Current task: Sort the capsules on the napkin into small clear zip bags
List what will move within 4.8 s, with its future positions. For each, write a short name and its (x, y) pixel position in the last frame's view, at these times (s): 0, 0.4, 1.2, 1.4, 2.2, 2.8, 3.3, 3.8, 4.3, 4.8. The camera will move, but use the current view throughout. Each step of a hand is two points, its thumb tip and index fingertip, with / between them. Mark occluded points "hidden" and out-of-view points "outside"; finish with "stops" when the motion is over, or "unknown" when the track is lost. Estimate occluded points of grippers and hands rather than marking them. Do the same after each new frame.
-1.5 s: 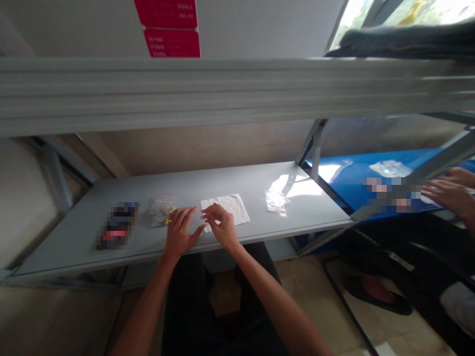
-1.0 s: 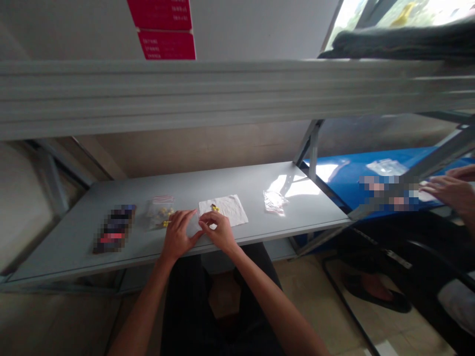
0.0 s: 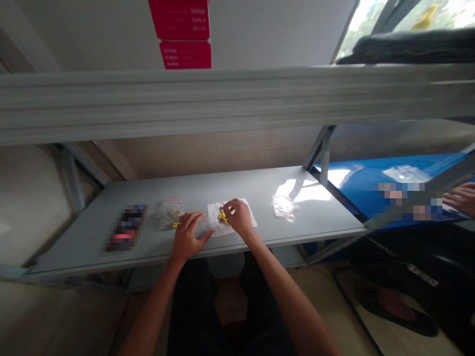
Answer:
small clear zip bag: (203, 226) (205, 224) (198, 223) (198, 223) (193, 226) (188, 221) (199, 226) (199, 227) (195, 222) (198, 225)
left hand: (212, 230)/(207, 215) (214, 232)/(209, 214) (209, 225)/(203, 212) (208, 225)/(203, 212) (203, 227)/(196, 214) (200, 222)/(191, 208) (213, 232)/(208, 216) (215, 235)/(209, 217) (206, 225)/(200, 210) (211, 230)/(206, 214)
right hand: (223, 208)/(221, 211) (224, 208)/(222, 208) (206, 216)/(202, 220) (201, 218)/(200, 219) (197, 224)/(195, 219) (232, 219)/(230, 219) (230, 217)/(229, 218) (207, 225)/(205, 227) (230, 214)/(227, 213) (226, 214)/(224, 215)

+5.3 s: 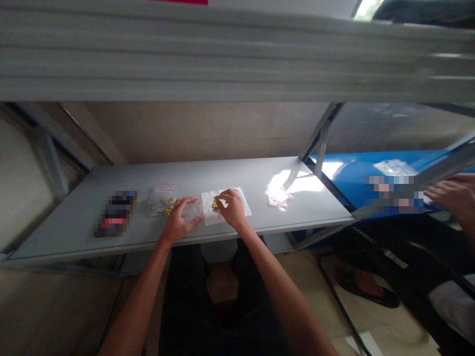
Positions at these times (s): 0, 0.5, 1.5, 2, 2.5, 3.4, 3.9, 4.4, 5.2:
small clear zip bag: (191, 212) (192, 212) (192, 211) (193, 213) (192, 212) (193, 213) (193, 213) (193, 213) (215, 218)
left hand: (203, 216)/(197, 202) (204, 216)/(199, 203) (203, 217)/(199, 203) (204, 217)/(199, 202) (204, 216)/(199, 203) (205, 216)/(199, 203) (204, 217)/(200, 204) (206, 217)/(200, 203) (211, 209)/(210, 209)
right hand: (218, 201)/(213, 199) (223, 203)/(220, 205) (222, 204)/(217, 205) (211, 203)/(209, 205) (223, 200)/(215, 199) (205, 209)/(198, 206) (222, 200)/(218, 201) (201, 208)/(199, 208) (219, 208)/(219, 211)

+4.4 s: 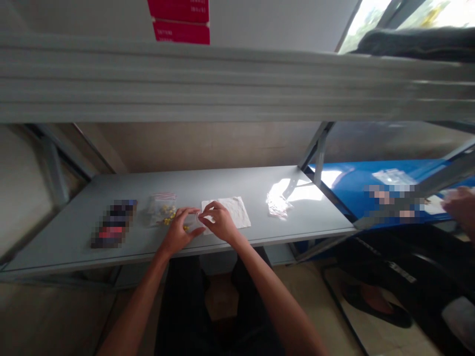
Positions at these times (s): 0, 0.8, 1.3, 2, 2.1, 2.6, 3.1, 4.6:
small clear zip bag: (192, 222) (214, 229) (214, 232) stops
left hand: (205, 227)/(199, 212) (210, 219)/(209, 219) (210, 223)/(211, 224) (213, 223)/(213, 225) (213, 223)/(212, 226) (213, 222)/(212, 225) (214, 224)/(213, 226) (210, 219)/(210, 222)
right hand: (201, 218)/(198, 218) (218, 218)/(218, 220) (218, 222)/(219, 221) (217, 224)/(217, 226) (217, 224)/(217, 226) (216, 224)/(217, 228) (217, 224)/(217, 230) (219, 220)/(221, 229)

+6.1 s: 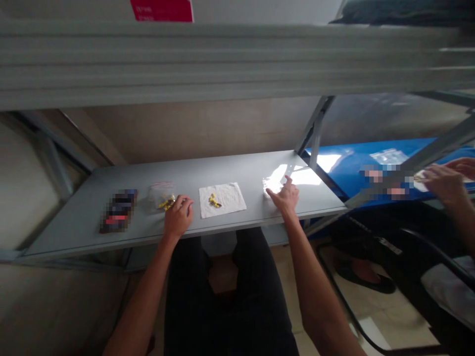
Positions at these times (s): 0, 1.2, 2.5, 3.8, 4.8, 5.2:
small clear zip bag: (276, 187) (197, 206) (194, 211) stops
left hand: (189, 206)/(193, 204) (198, 211)/(197, 195) (203, 215)/(198, 196) (203, 214)/(195, 196) (199, 210)/(196, 203) (203, 214)/(198, 198)
right hand: (270, 190)/(284, 178) (204, 206)/(205, 206) (200, 210)/(197, 209) (222, 203)/(220, 202) (194, 208)/(190, 210) (204, 204)/(193, 204)

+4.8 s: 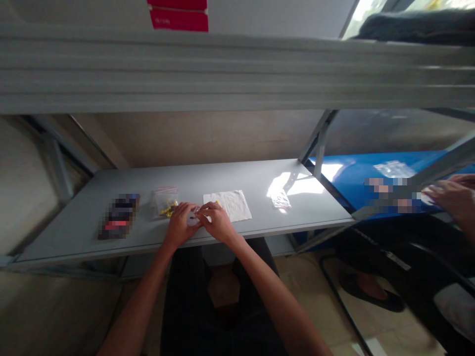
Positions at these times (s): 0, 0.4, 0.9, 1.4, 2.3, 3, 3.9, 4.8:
right hand: (198, 215)/(194, 217) (209, 211)/(198, 211) (228, 198)/(220, 196) (220, 203)/(218, 204) (222, 199)/(218, 197) (204, 213)/(200, 213) (208, 217)/(208, 217) (218, 213)/(216, 213)

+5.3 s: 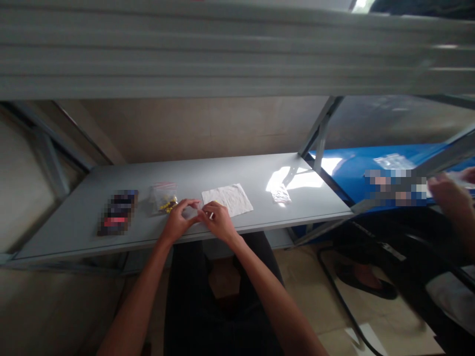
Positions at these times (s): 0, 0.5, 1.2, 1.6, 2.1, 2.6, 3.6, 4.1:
small clear zip bag: (193, 214) (211, 218) (216, 219) (218, 219) (217, 220) (218, 217) (217, 219) (215, 215)
left hand: (204, 214)/(200, 203) (203, 209)/(204, 207) (213, 209)/(211, 211) (216, 210)/(215, 211) (215, 208)/(215, 210) (213, 208)/(212, 209) (212, 207)/(212, 209) (206, 204)/(205, 206)
right hand: (200, 211)/(200, 216) (212, 209)/(216, 214) (217, 210)/(217, 213) (217, 209)/(217, 213) (218, 207)/(217, 211) (218, 206)/(219, 211) (218, 206)/(218, 209) (222, 204)/(222, 209)

